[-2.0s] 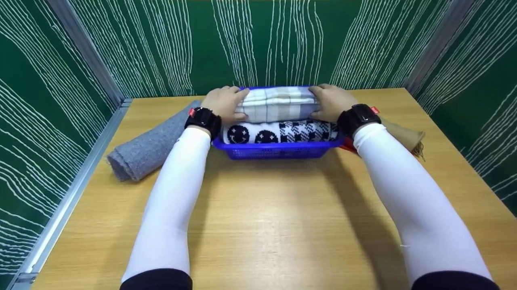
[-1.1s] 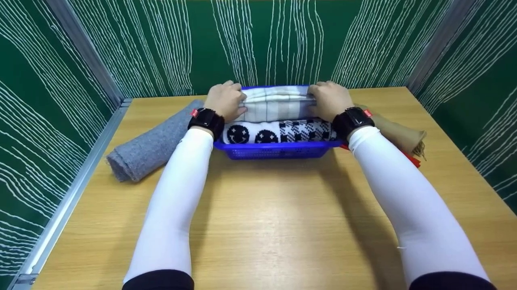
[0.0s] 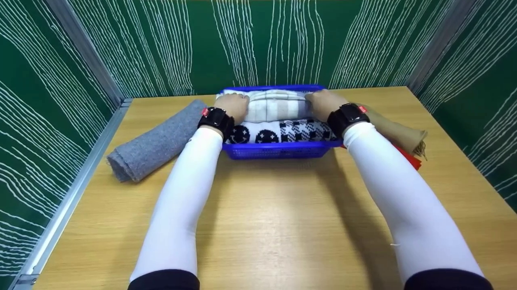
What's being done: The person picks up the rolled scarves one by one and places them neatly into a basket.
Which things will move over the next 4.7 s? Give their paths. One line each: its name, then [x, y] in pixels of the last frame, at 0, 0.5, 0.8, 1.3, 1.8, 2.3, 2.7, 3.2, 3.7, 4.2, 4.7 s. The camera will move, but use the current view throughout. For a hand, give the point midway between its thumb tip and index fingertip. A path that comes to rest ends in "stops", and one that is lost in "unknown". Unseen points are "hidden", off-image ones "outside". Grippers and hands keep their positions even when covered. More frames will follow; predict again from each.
left hand: [256, 104] [257, 105] [257, 105] [257, 103] [254, 95] [254, 96] [256, 100] [260, 104] [263, 108] [267, 111] [274, 115]
right hand: [321, 106] [316, 103] [315, 102] [312, 101] unknown

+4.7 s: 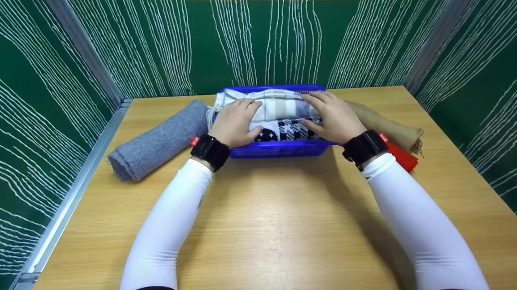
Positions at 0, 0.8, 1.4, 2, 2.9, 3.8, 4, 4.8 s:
left hand: [272, 113] [283, 121] [291, 126] [297, 129] [302, 135] [310, 141] [311, 142] [315, 144]
right hand: [311, 109] [316, 113] [323, 116] [328, 118] [344, 119] [356, 121] [360, 122] [373, 131]

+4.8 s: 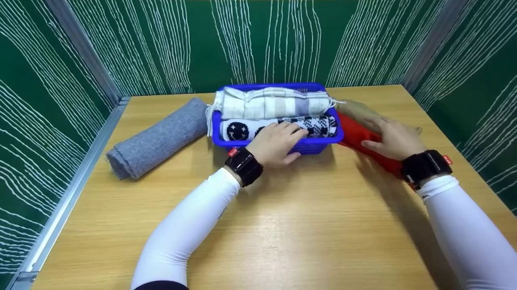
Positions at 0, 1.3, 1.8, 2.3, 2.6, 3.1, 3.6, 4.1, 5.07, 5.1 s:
red rolled scarf: [364, 141] [364, 141] [368, 143] [369, 143] [369, 143] [369, 144] [371, 145] [373, 147] [376, 151] [376, 151]
left hand: [314, 142] [321, 148] [324, 151] [329, 153] [332, 153] [338, 157] [345, 164] [347, 167] [355, 168] [356, 168]
right hand: [372, 129] [383, 143] [385, 146] [387, 148] [387, 148] [388, 149] [389, 151] [393, 153] [399, 156] [399, 156]

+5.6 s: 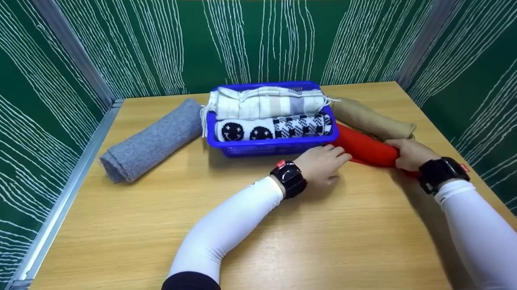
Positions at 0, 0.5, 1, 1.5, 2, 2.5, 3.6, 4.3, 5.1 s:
red rolled scarf: [371, 151] [373, 155] [375, 158] [376, 161] [376, 163] stops
left hand: [354, 166] [354, 166] [355, 166] [361, 161] [365, 155] [363, 155] [361, 162] [356, 161] [351, 164]
right hand: [399, 155] [403, 158] [407, 159] [408, 162] [410, 163] [409, 163] [413, 162] [416, 164] [410, 164]

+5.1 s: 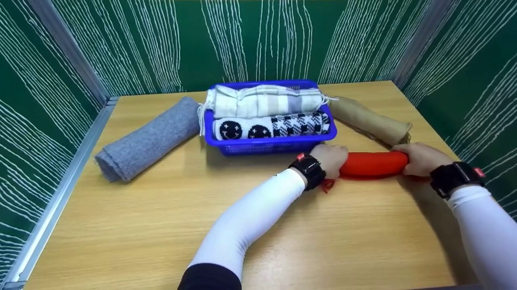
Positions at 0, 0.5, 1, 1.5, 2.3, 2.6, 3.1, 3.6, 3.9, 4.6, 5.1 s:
red rolled scarf: [372, 164] [368, 163] [369, 162] [368, 159] [368, 155] [369, 153] [369, 152] [367, 149] [366, 149] stops
left hand: [349, 163] [346, 163] [347, 164] [344, 166] [342, 161] [341, 160] [341, 159] [339, 154] [339, 152] [338, 152] [335, 150]
right hand: [406, 163] [403, 160] [402, 157] [402, 152] [403, 151] [405, 150] [405, 148] [401, 145] stops

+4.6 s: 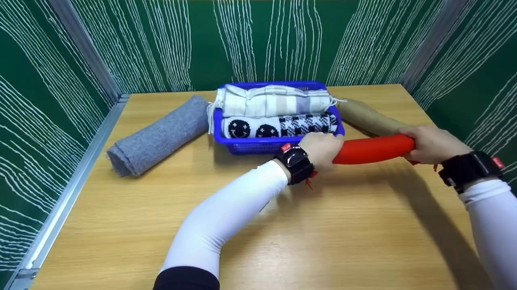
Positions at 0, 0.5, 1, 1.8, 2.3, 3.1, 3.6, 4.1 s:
red rolled scarf: [373, 150] [372, 148] [368, 147] [363, 143] [360, 141] [353, 138] [346, 138] [342, 139]
left hand: [345, 153] [342, 151] [338, 150] [333, 146] [330, 145] [326, 145] [316, 143] [312, 143]
right hand: [410, 148] [408, 147] [405, 147] [400, 144] [398, 141] [394, 138] [388, 139] [385, 140]

